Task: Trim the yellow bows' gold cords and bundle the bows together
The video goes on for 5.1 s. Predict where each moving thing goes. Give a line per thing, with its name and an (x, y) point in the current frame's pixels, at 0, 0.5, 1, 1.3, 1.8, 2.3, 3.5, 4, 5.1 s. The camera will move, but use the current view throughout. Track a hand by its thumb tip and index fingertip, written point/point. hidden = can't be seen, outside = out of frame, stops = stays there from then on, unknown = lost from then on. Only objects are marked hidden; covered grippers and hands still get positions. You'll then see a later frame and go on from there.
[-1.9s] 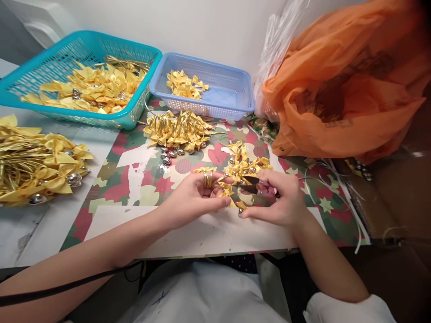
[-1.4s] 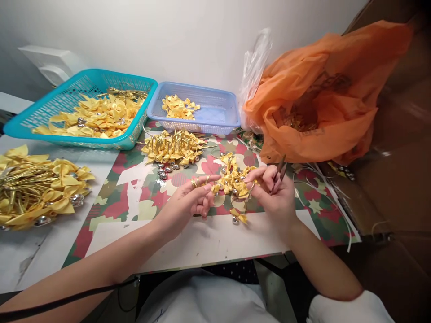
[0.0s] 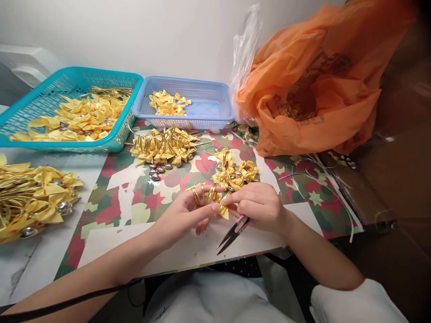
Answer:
thread snips with dark red handles: (234, 232) (261, 208) (252, 180) (238, 190) (234, 192) (236, 191) (233, 194) (233, 194) (248, 180)
bunch of yellow bows with gold cord loops: (207, 195) (205, 195) (203, 196) (198, 191) (193, 190) (194, 190) (197, 190) (197, 190) (202, 191)
yellow bow with silver bell: (224, 206) (221, 204) (218, 216) (211, 211) (213, 207) (213, 207) (214, 203) stops
left hand: (222, 203)/(224, 190) (221, 207)/(219, 191) (220, 210)/(229, 205) (216, 205)/(226, 203) (209, 203)/(224, 202) (207, 203)/(224, 202) (216, 201)/(217, 187) (217, 204)/(218, 189) (218, 203)/(219, 190)
right hand: (229, 207)/(238, 220) (247, 211)/(260, 209) (246, 186)/(264, 195) (235, 195)/(259, 201) (234, 197)/(256, 203) (234, 195)/(257, 202) (232, 199)/(253, 204) (231, 199)/(251, 204) (225, 196)/(246, 195)

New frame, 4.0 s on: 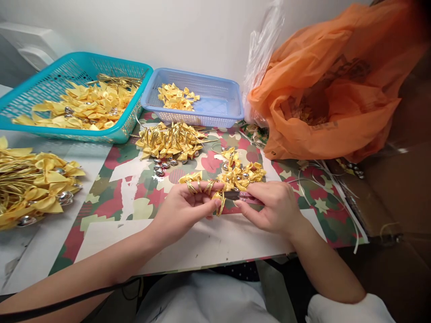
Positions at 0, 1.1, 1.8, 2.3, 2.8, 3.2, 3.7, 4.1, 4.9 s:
thread snips with dark red handles: (240, 196) (258, 183) (264, 176) (262, 176) (260, 177) (259, 178) (258, 179) (255, 184) (254, 173)
bunch of yellow bows with gold cord loops: (204, 188) (210, 190) (212, 193) (209, 194) (209, 193) (209, 193) (206, 192) (212, 194) (195, 178)
left hand: (225, 205)/(226, 190) (226, 204)/(227, 191) (203, 187)/(230, 194) (209, 209)/(237, 198) (214, 202)/(235, 199) (219, 202)/(230, 213) (226, 208)/(233, 205) (222, 208)/(222, 204) (203, 185)/(209, 165)
right hand: (238, 200)/(258, 208) (234, 198)/(255, 198) (243, 194)/(266, 192) (244, 192)/(263, 193) (243, 194)/(262, 194) (242, 195)/(264, 193) (239, 196)/(263, 194) (233, 200)/(256, 199) (249, 178)/(261, 185)

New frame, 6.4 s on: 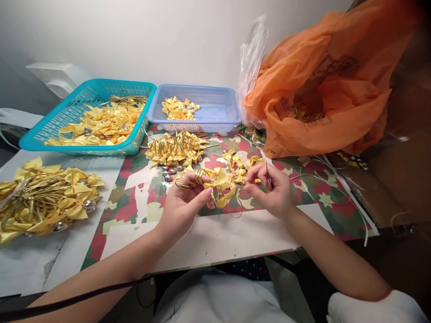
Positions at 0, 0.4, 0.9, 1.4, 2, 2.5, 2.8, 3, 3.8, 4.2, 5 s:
thread snips with dark red handles: (268, 177) (264, 176) (294, 164) (249, 184) (232, 188) (233, 187) (241, 188) (228, 198) (234, 188) (238, 187) (231, 191)
left hand: (214, 191)/(207, 184) (215, 187)/(209, 181) (218, 188)/(208, 187) (220, 188)/(210, 191) (221, 188)/(207, 191) (222, 189)/(206, 191) (219, 187)/(207, 190) (219, 186)/(206, 191) (216, 183)/(203, 188) (216, 186)/(212, 185) (223, 188)/(215, 186)
right hand: (241, 186)/(257, 188) (239, 192)/(263, 191) (261, 180)/(285, 183) (243, 187)/(257, 197) (228, 191)/(243, 203) (232, 187)/(248, 202) (236, 193)/(250, 203) (225, 204)/(241, 210) (232, 192)/(246, 203) (235, 190)/(250, 202) (230, 194)/(243, 205)

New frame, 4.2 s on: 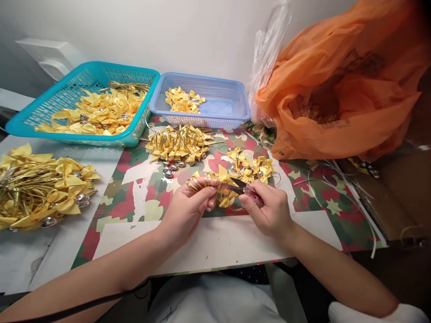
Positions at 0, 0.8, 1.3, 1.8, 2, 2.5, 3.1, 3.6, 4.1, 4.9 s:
thread snips with dark red handles: (245, 189) (237, 194) (239, 191) (240, 191) (244, 189) (251, 190) (263, 180) (251, 188) (251, 195) (251, 194)
bunch of yellow bows with gold cord loops: (208, 187) (204, 184) (205, 184) (206, 185) (206, 184) (203, 183) (195, 176) (212, 184) (212, 188) (213, 188)
yellow bow with silver bell: hidden hidden hidden hidden hidden (226, 192) (233, 193) (232, 209) (245, 207) (245, 207)
left hand: (222, 187)/(218, 186) (229, 190)/(220, 187) (231, 190)/(225, 188) (228, 189)/(225, 193) (228, 188)/(225, 191) (226, 188)/(221, 187) (210, 179)/(205, 170) (238, 204)/(223, 192) (228, 188)/(222, 182) (229, 197)/(227, 183)
right hand: (242, 193)/(257, 207) (236, 197)/(249, 209) (237, 194)/(251, 206) (237, 194)/(250, 206) (242, 192)/(257, 206) (235, 196)/(243, 200) (240, 194)/(260, 195) (230, 198)/(250, 200) (242, 206)/(267, 201) (260, 203)/(269, 202)

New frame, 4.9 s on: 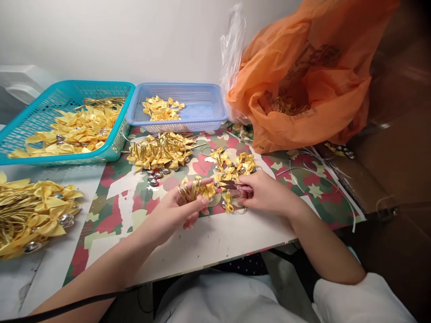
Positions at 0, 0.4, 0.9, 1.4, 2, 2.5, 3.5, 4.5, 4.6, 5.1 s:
thread snips with dark red handles: (236, 190) (241, 177) (243, 175) (245, 172) (225, 205) (226, 202) (217, 195) (216, 190) stops
bunch of yellow bows with gold cord loops: (197, 190) (196, 190) (192, 188) (192, 190) (188, 189) (191, 190) (182, 186) (186, 187) stops
yellow bow with silver bell: (228, 203) (219, 205) (219, 202) (215, 202) (211, 198) (211, 190) (200, 192) (205, 190) stops
left hand: (211, 196)/(212, 183) (227, 212)/(222, 193) (219, 200)/(211, 170) (221, 209)/(212, 172) (217, 203)/(211, 201) (214, 199)/(211, 195) (206, 191)/(204, 176) (204, 189)/(205, 177) (205, 190)/(206, 178) (208, 193)/(209, 182)
right hand: (245, 198)/(252, 196) (224, 208)/(245, 194) (221, 207)/(243, 194) (222, 199)/(243, 191) (222, 215)/(227, 210) (225, 201)/(216, 194) (218, 200)/(211, 188) (219, 194)/(215, 187) (219, 194)/(214, 187) (220, 192)/(216, 192)

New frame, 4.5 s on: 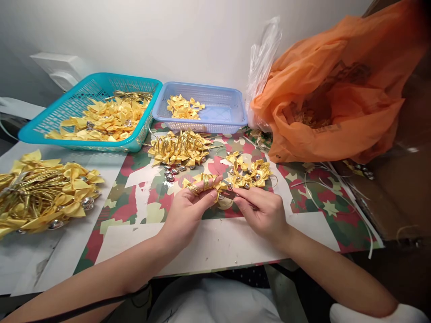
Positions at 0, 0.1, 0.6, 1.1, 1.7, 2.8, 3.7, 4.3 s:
thread snips with dark red handles: (233, 193) (233, 193) (234, 193) (251, 186) (252, 196) (251, 198) (241, 203) (241, 204)
bunch of yellow bows with gold cord loops: (204, 187) (205, 187) (207, 187) (208, 188) (213, 191) (213, 195) (207, 194) (207, 194)
yellow bow with silver bell: (221, 192) (222, 192) (223, 194) (223, 194) (228, 200) hidden hidden hidden
left hand: (222, 190)/(222, 179) (223, 192)/(223, 180) (226, 195)/(226, 184) (226, 192)/(228, 185) (230, 196)/(227, 189) (236, 208)/(234, 208) (234, 211)/(225, 217) (235, 210)/(216, 220)
right hand: (236, 197)/(231, 190) (236, 198)/(230, 190) (237, 195)/(231, 195) (248, 195)/(242, 189) (231, 199)/(233, 207) (230, 203)/(237, 211) (238, 208)/(248, 206) (239, 208)/(249, 207)

